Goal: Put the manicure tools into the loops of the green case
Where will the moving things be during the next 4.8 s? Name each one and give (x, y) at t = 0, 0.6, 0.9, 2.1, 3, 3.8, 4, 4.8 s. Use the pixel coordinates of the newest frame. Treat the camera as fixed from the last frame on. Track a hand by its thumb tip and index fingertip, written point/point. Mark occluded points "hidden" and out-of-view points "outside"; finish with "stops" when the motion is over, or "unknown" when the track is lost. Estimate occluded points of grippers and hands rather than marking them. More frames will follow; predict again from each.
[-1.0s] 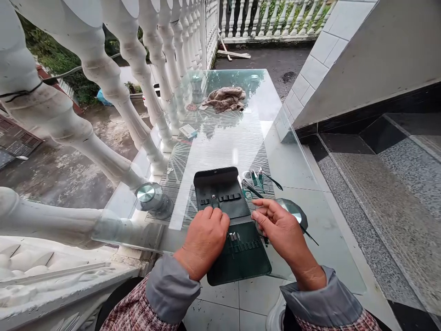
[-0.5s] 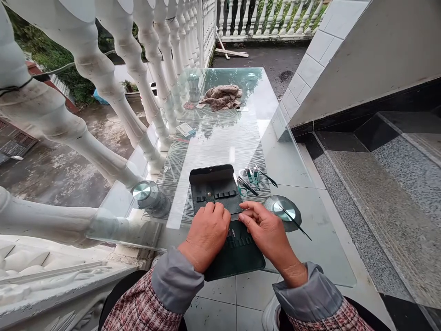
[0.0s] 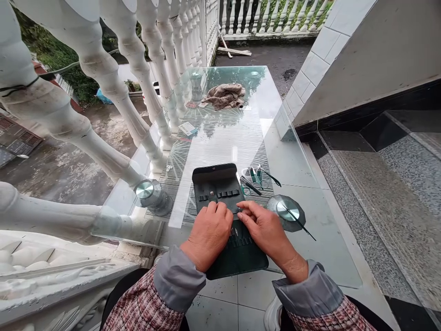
slim green manicure tool: (236, 219) (234, 228) (236, 232) (237, 239) stops
slim steel-tipped manicure tool: hidden hidden hidden hidden (284, 212) (273, 218) (259, 214) (246, 210)
right hand: (241, 213)/(236, 207) (240, 220)/(232, 221) (244, 225)/(232, 222) (253, 235)/(251, 234) (290, 218)/(292, 224) (271, 218)/(267, 206) (258, 218)/(254, 206) (247, 213)/(240, 203)

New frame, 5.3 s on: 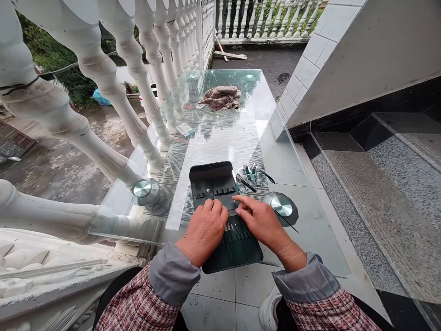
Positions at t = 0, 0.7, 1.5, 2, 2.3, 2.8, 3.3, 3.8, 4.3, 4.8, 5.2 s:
slim steel-tipped manicure tool: (237, 206) (237, 206) (237, 207) (239, 209) (238, 210) (239, 214) stops
left hand: (220, 218)/(220, 216) (220, 218)/(222, 212) (219, 218)/(222, 208) stops
right hand: (239, 209)/(231, 200) (240, 210)/(233, 200) (238, 211)/(233, 203) (240, 211)/(235, 203) (240, 209)/(234, 203) (239, 210)/(237, 204) (238, 212)/(236, 205) (237, 213)/(232, 207) (237, 213)/(238, 209) (235, 215)/(232, 209) (237, 215)/(236, 210)

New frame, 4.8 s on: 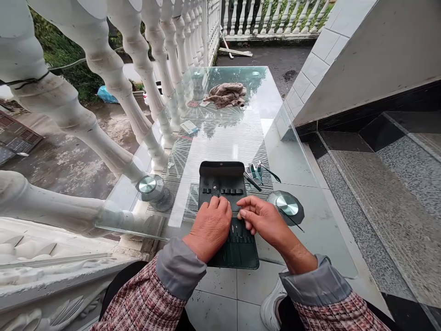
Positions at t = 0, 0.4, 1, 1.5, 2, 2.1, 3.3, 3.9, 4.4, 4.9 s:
slim steel-tipped manicure tool: (239, 211) (242, 211) (249, 213) (242, 213) (253, 241) (251, 240) (250, 242) (248, 242) (244, 234) (245, 235)
right hand: (240, 212)/(237, 207) (242, 213)/(241, 207) (250, 211)/(249, 214) (251, 213)/(246, 211) (261, 244)/(259, 253) (261, 244)/(259, 253) (253, 243)/(260, 257) (258, 253)/(259, 261) (251, 248)/(242, 240) (282, 218)/(280, 219)

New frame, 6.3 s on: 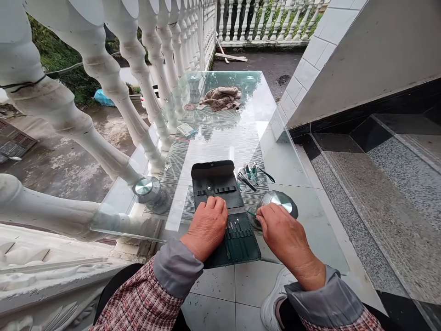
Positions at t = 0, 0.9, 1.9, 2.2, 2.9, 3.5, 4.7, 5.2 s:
thin green manicure pick: (253, 214) (277, 221) (266, 214) (254, 218) (244, 212) (240, 214) (249, 239) (248, 238)
right hand: (261, 215)/(260, 221) (272, 216)/(275, 224) (266, 214)/(263, 209) (252, 213)/(255, 211) (242, 212)/(241, 206) (244, 214)/(244, 211) (259, 248)/(258, 252) (258, 250)/(248, 245)

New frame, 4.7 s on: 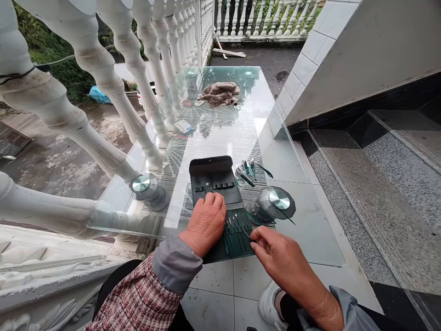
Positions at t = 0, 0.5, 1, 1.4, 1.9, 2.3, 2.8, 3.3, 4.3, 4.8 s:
thin green manicure pick: (247, 234) (246, 233) (244, 230) (250, 238) (253, 246) (251, 238) (251, 235) (248, 232) stops
right hand: (256, 243)/(256, 247) (255, 244)/(246, 240) (254, 244)/(244, 231) (252, 249)/(253, 241) (263, 260)/(254, 251) (263, 252)/(254, 247) (260, 246)/(262, 247) (251, 238)/(259, 244) (250, 237)/(252, 238) (254, 239)/(257, 243)

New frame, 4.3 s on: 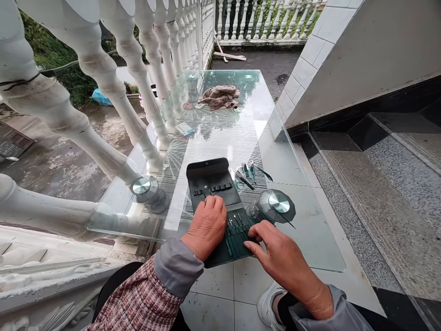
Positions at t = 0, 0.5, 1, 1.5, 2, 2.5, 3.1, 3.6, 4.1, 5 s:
flat metal nail file: hidden hidden hidden (272, 224) (269, 221) (273, 225) (282, 245) (281, 260) (261, 247) (260, 246)
left hand: (219, 214)/(221, 205) (219, 215)/(221, 204) (220, 214)/(221, 203) (217, 214)/(220, 203) (226, 212)/(224, 199) (227, 212)/(228, 202) (228, 216)/(231, 207) (228, 218)/(229, 208) (226, 219)/(227, 209) (221, 219)/(226, 210)
right hand: (249, 240)/(252, 242) (254, 243)/(256, 247) (251, 244)/(244, 246) (276, 217)/(274, 220) (268, 216)/(270, 223) (283, 228)/(273, 220) (306, 269)/(286, 251) (287, 266)/(277, 263) (268, 258)/(264, 256) (265, 256)/(263, 253)

